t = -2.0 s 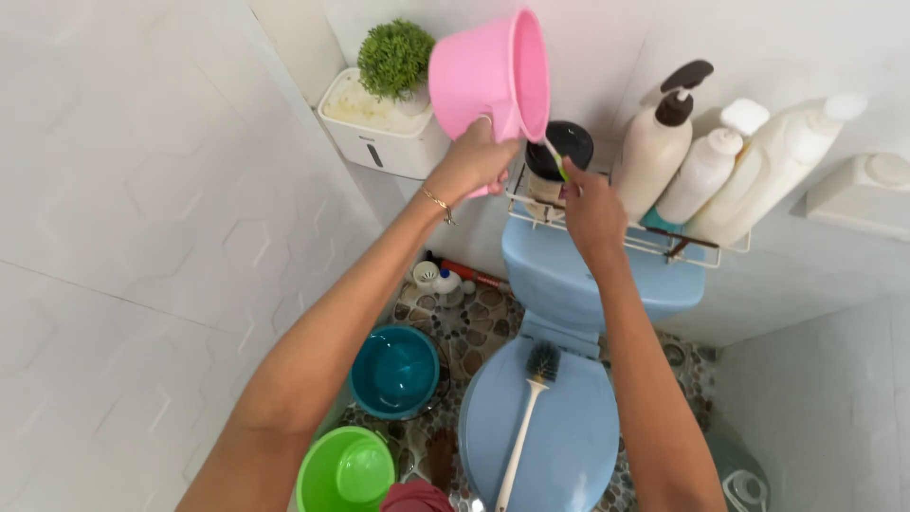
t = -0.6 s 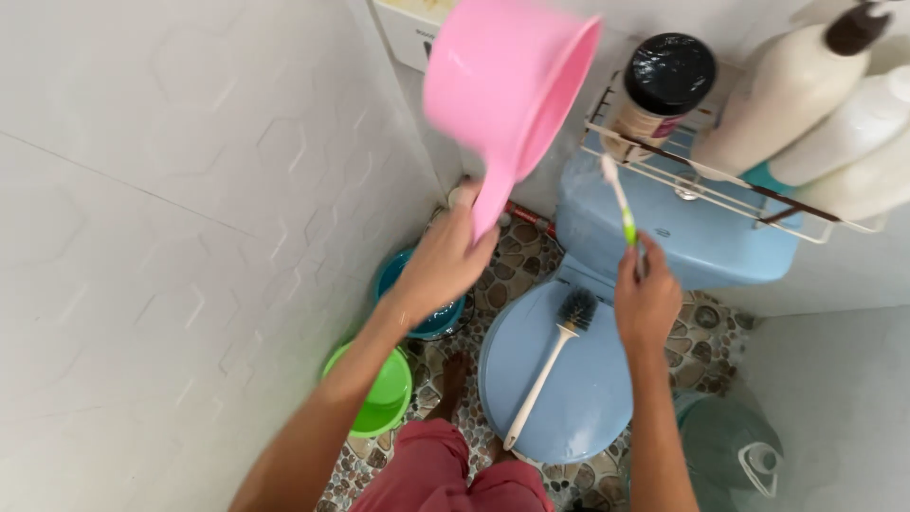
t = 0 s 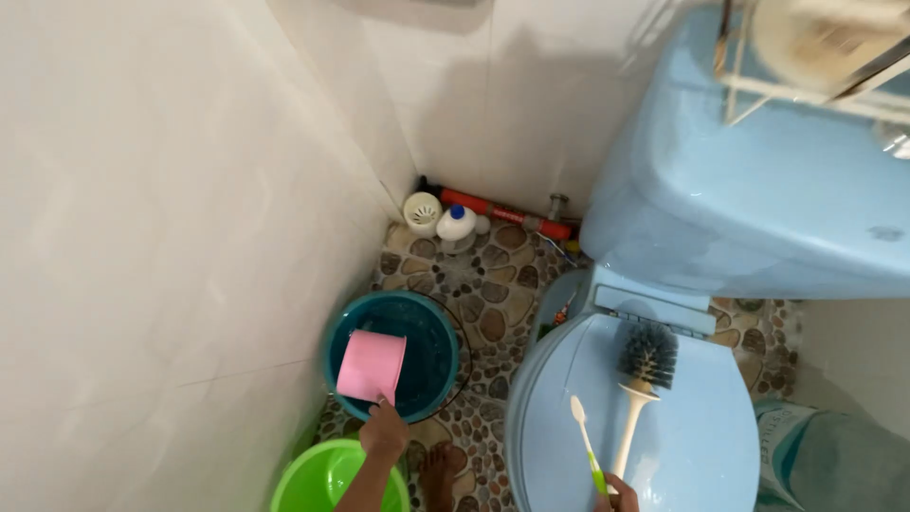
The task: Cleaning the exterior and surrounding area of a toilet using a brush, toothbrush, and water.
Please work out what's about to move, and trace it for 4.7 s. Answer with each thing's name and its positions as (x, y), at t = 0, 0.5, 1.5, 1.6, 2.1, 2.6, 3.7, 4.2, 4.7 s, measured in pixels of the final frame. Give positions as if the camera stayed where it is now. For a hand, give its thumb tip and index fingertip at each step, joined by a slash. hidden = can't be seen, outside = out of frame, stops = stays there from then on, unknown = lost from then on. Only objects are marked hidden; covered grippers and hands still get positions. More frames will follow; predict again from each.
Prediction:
pink plastic water dipper: (371, 367) (419, 342) (551, 328) (554, 328) (581, 337) (615, 361) (605, 346) (543, 343) (587, 344)
green and white toothbrush: (593, 461) (651, 440) (694, 301) (684, 315) (724, 425) (784, 441) (757, 348) (752, 379) outside
left hand: (401, 416)/(380, 395) (413, 404)/(411, 406) (564, 422)/(545, 411) (566, 426)/(550, 419) (600, 454)/(584, 444) (623, 482)/(605, 472) (624, 484)/(606, 468) (565, 469)/(548, 457) (629, 491)/(600, 459)
right hand: (601, 483)/(609, 465) (652, 468)/(659, 451) (693, 319)/(678, 306) (707, 325)/(687, 309) (689, 450)/(691, 429) (746, 460)/(750, 442) (728, 349)/(726, 342) (738, 385)/(731, 379) (843, 323)/(838, 285)

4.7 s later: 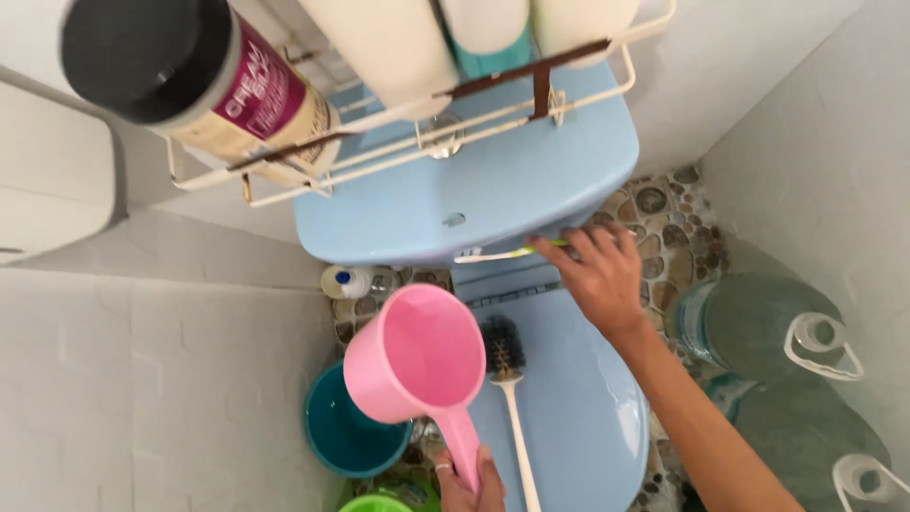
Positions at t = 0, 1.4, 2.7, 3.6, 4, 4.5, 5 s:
pink plastic water dipper: (418, 358) (389, 404) (383, 377) (402, 372) (385, 380) (326, 373) (291, 368)
green and white toothbrush: (537, 249) (549, 444) stops
white toilet brush with dark bristles: (513, 412) (511, 414) (430, 383) (515, 366) (489, 378) (422, 338) (497, 408)
left hand: (487, 453)/(463, 439) (429, 486)/(419, 489) (414, 439)/(403, 438) (426, 439)/(414, 436) (415, 447)/(407, 448) (363, 428)/(356, 426) (358, 415)/(354, 412)
right hand: (563, 251)/(534, 231) (503, 472)/(531, 439) (425, 413)/(434, 380) (482, 437)/(526, 385) (460, 438)/(501, 388) (413, 343)/(419, 351) (487, 449)/(498, 404)

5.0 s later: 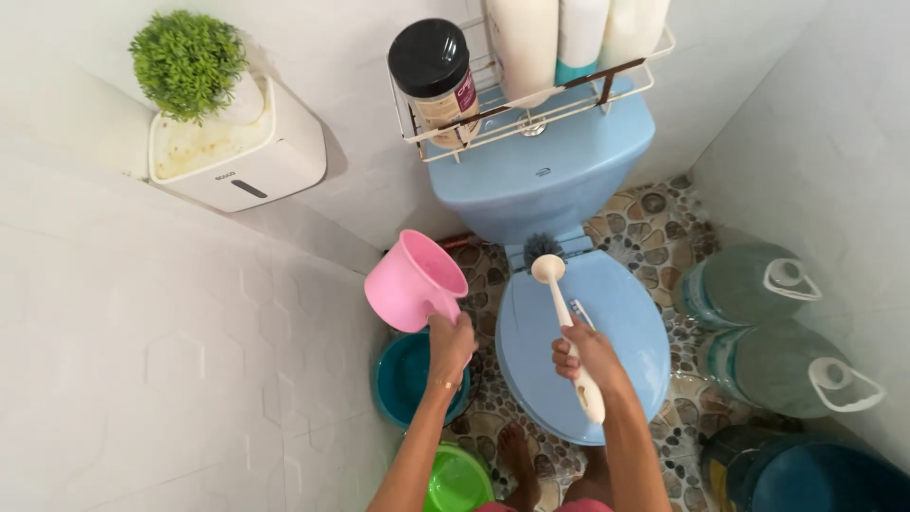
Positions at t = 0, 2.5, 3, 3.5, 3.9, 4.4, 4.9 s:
pink plastic water dipper: (415, 283) (417, 368) (453, 228) (519, 180) (504, 181) (482, 239) (487, 300)
white toilet brush with dark bristles: (563, 316) hidden (622, 241) (666, 168) (606, 218) (528, 274) (567, 323)
left hand: (466, 315)/(458, 319) (435, 387)/(433, 388) (518, 277)/(498, 267) (588, 230)/(572, 226) (574, 232)/(557, 232) (533, 282)/(519, 281) (529, 349)/(515, 345)

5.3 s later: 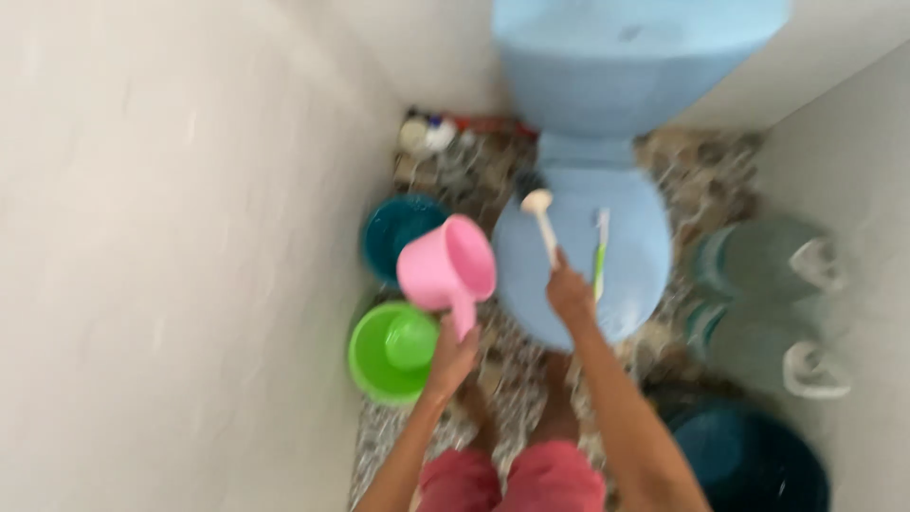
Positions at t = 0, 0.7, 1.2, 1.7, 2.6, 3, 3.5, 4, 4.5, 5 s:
pink plastic water dipper: (446, 266) (428, 303) (413, 321) (410, 331) (570, 391) (530, 506) outside outside outside outside
white toilet brush with dark bristles: (547, 239) (538, 281) (483, 249) (504, 334) (578, 439) outside outside outside outside (567, 463)
left hand: (477, 320)/(468, 311) (457, 362)/(448, 352) (456, 377)/(443, 367) (461, 390)/(444, 378) (547, 481)/(545, 451) outside outside outside outside (570, 468)/(568, 469)
right hand: (557, 280)/(564, 256) (544, 313)/(550, 290) (504, 282)/(499, 259) (531, 341)/(513, 318) (570, 452)/(565, 470) outside outside outside outside outside

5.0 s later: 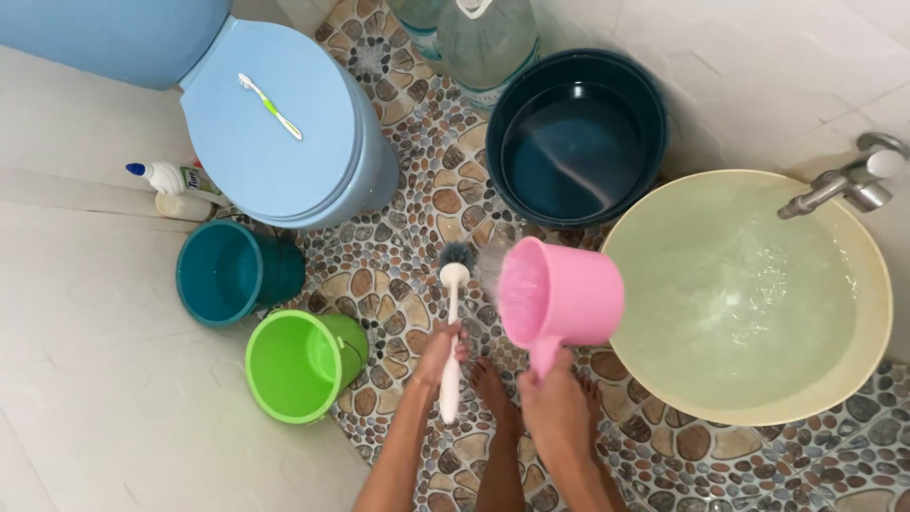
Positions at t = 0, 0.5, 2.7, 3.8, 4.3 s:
pink plastic water dipper: (560, 296) (443, 306) (256, 235) (29, 125) outside
white toilet brush with dark bristles: (452, 321) (442, 248) (221, 271) (111, 176) hidden
left hand: (458, 324)/(459, 326) (440, 305)/(440, 297) (216, 292)/(221, 284) (93, 171)/(99, 170) (105, 167)/(96, 176)
right hand: (532, 373)/(556, 364) (456, 416)/(465, 371) (264, 264)/(282, 258) (65, 159)/(68, 147) (46, 157)/(29, 140)

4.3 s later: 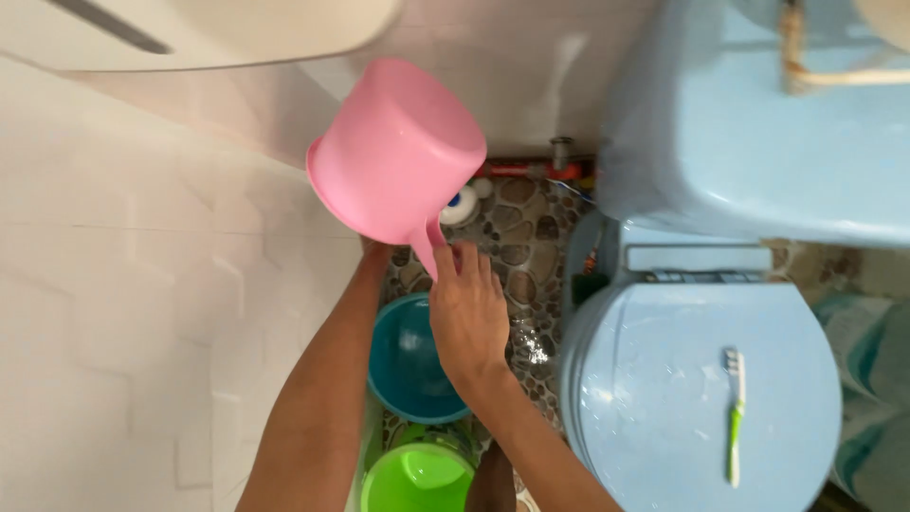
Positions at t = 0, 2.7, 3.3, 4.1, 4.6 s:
pink plastic water dipper: (397, 154) hidden outside outside outside
left hand: (420, 207)/(392, 195) (655, 386)/(670, 379) outside outside outside

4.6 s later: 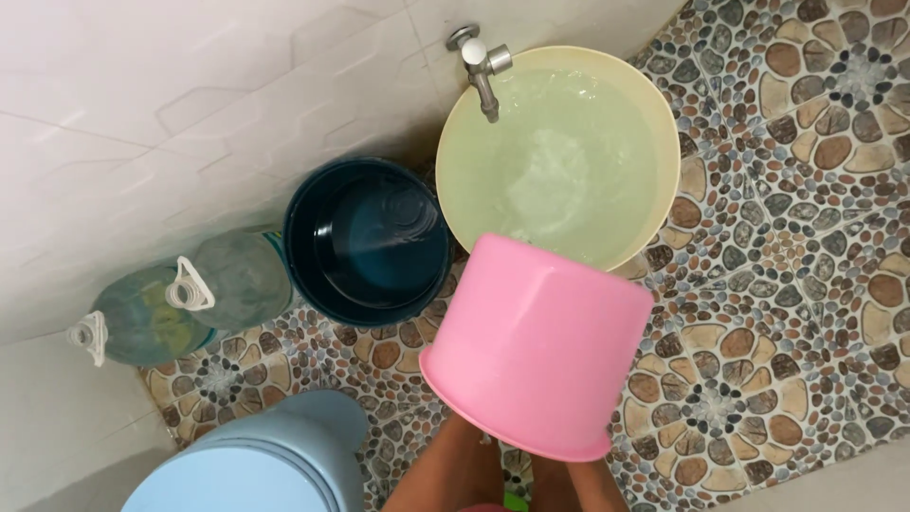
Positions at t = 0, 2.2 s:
pink plastic water dipper: (537, 348) outside
left hand: (526, 353)/(541, 362) outside
right hand: (560, 431)/(568, 409) outside

